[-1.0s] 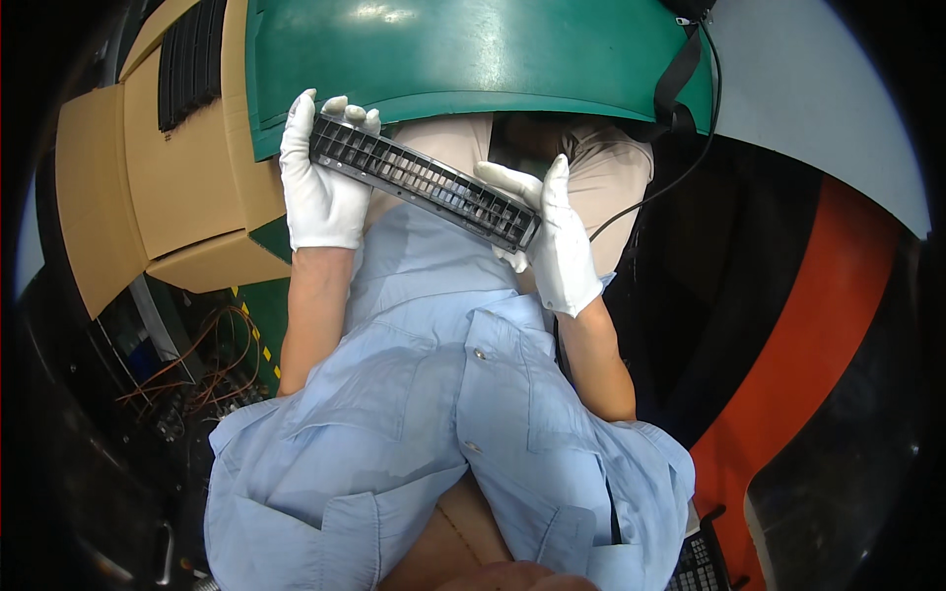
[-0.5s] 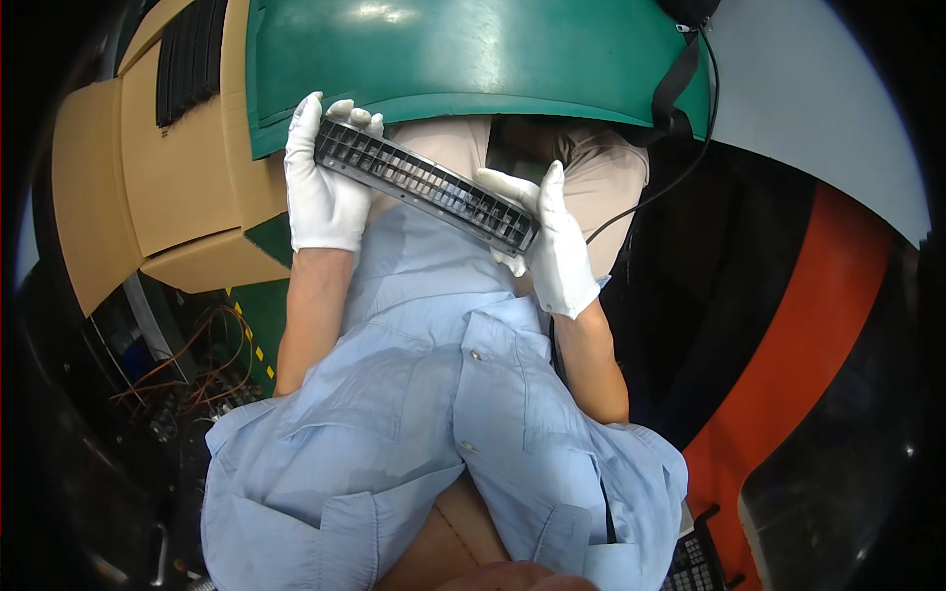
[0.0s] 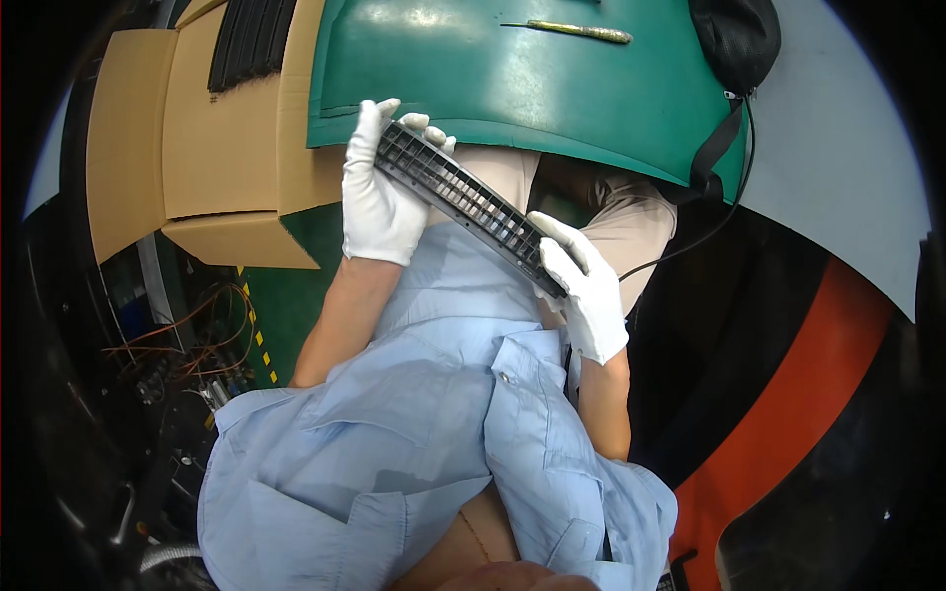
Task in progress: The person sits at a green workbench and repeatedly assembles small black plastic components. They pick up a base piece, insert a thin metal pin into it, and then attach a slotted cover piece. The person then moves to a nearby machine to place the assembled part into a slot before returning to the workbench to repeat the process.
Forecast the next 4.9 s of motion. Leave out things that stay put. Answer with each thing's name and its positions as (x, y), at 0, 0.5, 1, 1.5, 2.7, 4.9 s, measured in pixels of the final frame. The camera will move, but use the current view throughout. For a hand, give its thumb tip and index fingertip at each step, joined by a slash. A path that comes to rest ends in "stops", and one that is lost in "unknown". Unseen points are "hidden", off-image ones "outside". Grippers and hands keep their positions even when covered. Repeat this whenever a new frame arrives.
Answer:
long black slotted plastic vent grille: (470, 208) (468, 209) (468, 210) (470, 209) (473, 204) (439, 210)
left hand: (357, 112)/(389, 105) (341, 119)/(403, 105) (338, 123)/(406, 101) (336, 122)/(409, 100) (368, 101)/(411, 101) (362, 130)/(386, 89)
right hand: (542, 246)/(533, 221) (555, 251)/(548, 224) (558, 250)/(552, 222) (561, 249)/(555, 220) (554, 279)/(551, 230) (466, 289)/(494, 229)

